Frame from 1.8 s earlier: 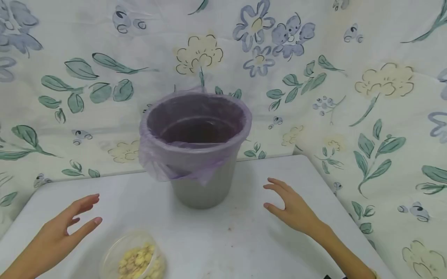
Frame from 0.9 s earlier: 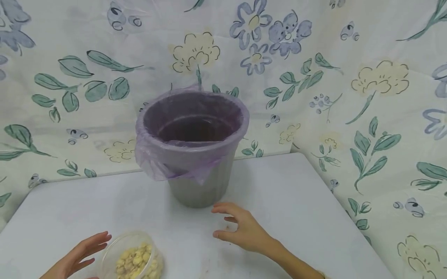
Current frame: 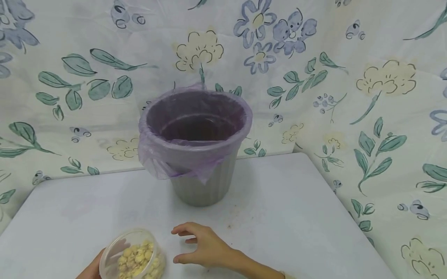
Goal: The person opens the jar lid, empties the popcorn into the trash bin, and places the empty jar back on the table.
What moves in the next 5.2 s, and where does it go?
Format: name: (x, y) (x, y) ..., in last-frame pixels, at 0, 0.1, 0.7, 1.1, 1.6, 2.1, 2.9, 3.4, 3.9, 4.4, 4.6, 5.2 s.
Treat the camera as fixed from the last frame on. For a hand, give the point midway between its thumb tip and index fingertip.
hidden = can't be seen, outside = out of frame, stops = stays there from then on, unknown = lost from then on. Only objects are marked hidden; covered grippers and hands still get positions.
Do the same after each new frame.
clear plastic jar: (135, 259) (136, 259) (140, 259) (145, 257) (156, 246) (173, 235) (198, 213) (210, 212) (212, 225) (217, 222) (218, 222) (221, 213)
clear round jar lid: (128, 254) (128, 254) (135, 254) (141, 251) (150, 238) (169, 225) (196, 199) (211, 191) (213, 204) (219, 203) (220, 203) (223, 198)
yellow popcorn: (140, 260) (140, 260) (143, 261) (148, 258) (158, 248) (175, 237) (200, 216) (210, 220) (213, 231) (218, 226) (219, 225) (222, 216)
left hand: (111, 261) (111, 261) (120, 255) (126, 255) (136, 241) (153, 228) (180, 211) (188, 194) (206, 200) (212, 199) (212, 199) (209, 193)
right hand: (163, 243) (160, 245) (148, 250) (151, 248) (159, 238) (171, 228) (190, 206) (202, 200) (206, 210) (208, 208) (207, 208) (212, 203)

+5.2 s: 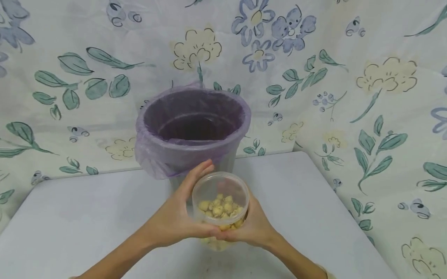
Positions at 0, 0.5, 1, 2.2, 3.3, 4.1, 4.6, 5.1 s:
clear plastic jar: (219, 213) (217, 232) (221, 216) (223, 226) (223, 227) (228, 210) (225, 223) (228, 216)
clear round jar lid: (221, 198) (220, 211) (224, 197) (225, 207) (227, 206) (229, 194) (228, 204) (226, 195)
yellow popcorn: (220, 216) (217, 237) (220, 221) (222, 230) (222, 234) (228, 215) (224, 228) (226, 220)
left hand: (206, 193) (205, 201) (210, 194) (211, 201) (206, 195) (213, 192) (209, 194) (210, 191)
right hand: (210, 203) (208, 216) (211, 203) (213, 213) (213, 212) (216, 201) (216, 209) (216, 206)

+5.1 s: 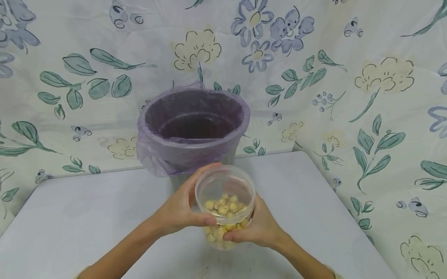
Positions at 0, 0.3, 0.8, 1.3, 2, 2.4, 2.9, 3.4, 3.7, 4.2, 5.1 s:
clear plastic jar: (226, 212) (231, 211) (243, 206) (254, 202) (268, 196) (271, 192) (276, 184) (281, 171) (283, 163) (283, 154) (287, 139)
clear round jar lid: (225, 192) (215, 188) (193, 191) (173, 199) (149, 220) (137, 232) (129, 235) (127, 237) stops
yellow popcorn: (225, 217) (230, 217) (242, 211) (253, 206) (266, 202) (270, 199) (275, 190) (281, 176) (283, 169) (284, 160) (289, 144)
left hand: (209, 187) (200, 184) (181, 188) (160, 198) (138, 217) (125, 223) (118, 227) (114, 234) (114, 237) (114, 226) (116, 163)
right hand: (215, 203) (220, 200) (232, 198) (243, 194) (255, 190) (259, 186) (264, 178) (269, 166) (271, 157) (271, 149) (274, 135)

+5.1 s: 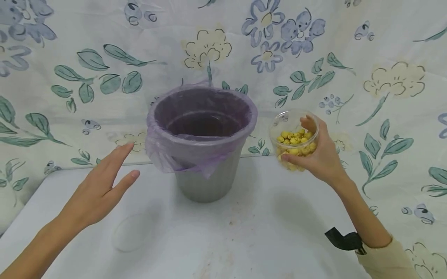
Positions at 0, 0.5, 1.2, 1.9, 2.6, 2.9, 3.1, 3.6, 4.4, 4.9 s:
clear plastic jar: (294, 140) (291, 127) (281, 109) (272, 96) (263, 93) (262, 92) (261, 93) (259, 93) (255, 91) (254, 91)
yellow popcorn: (296, 146) (293, 132) (285, 117) (279, 101) (270, 98) (261, 100) (260, 100) (255, 102) (252, 102) (242, 107)
left hand: (126, 158) (144, 129) (160, 104) (166, 108) unknown
right hand: (281, 135) (278, 121) (267, 106) (259, 96) (247, 96) (246, 94) (246, 94) (243, 94) (238, 95) (237, 96)

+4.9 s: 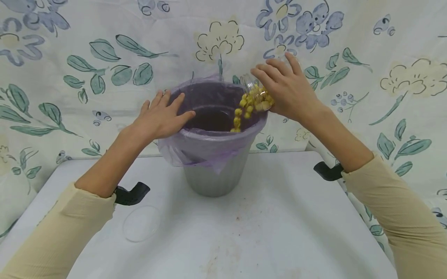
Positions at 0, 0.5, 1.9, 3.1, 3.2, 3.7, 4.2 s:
clear plastic jar: (267, 86) (267, 84) (265, 81) (304, 126) (302, 134) (302, 165) (302, 188)
right hand: (249, 91) (247, 91) (248, 89) (292, 120) (292, 128) (292, 157) (293, 178)

